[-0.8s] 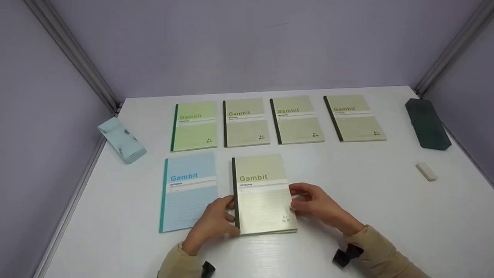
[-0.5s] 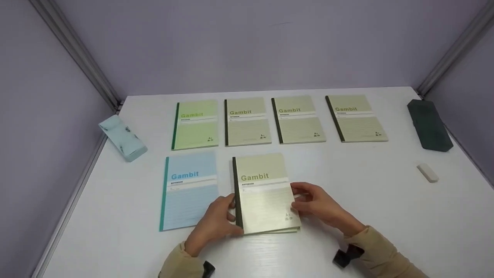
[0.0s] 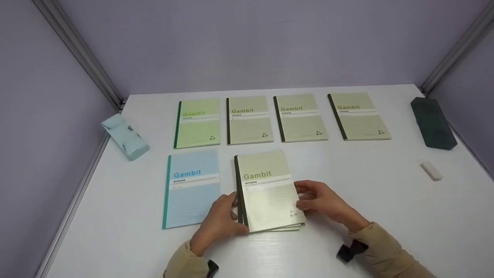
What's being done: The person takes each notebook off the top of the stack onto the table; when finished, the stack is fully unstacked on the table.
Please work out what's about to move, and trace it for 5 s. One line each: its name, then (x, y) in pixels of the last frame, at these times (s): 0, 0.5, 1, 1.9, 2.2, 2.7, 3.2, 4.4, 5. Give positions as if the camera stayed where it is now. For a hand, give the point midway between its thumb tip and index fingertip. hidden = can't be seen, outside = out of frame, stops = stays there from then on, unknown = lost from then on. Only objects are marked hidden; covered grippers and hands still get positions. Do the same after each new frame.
beige Gambit notebook with black spine: (269, 191) (269, 190) (268, 187) (300, 163) (324, 170) (332, 175) (328, 180) stops
right hand: (294, 194) (299, 210) (299, 203) (332, 168) (359, 177) (367, 190) (361, 197) (299, 205) (295, 207)

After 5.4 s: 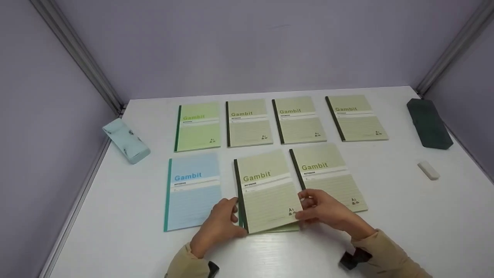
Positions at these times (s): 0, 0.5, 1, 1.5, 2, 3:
beige Gambit notebook with black spine: (268, 191) (268, 187) (275, 174) (299, 149) (354, 145) (391, 175)
right hand: (295, 207) (297, 195) (306, 172) (333, 153) (390, 151) (433, 187)

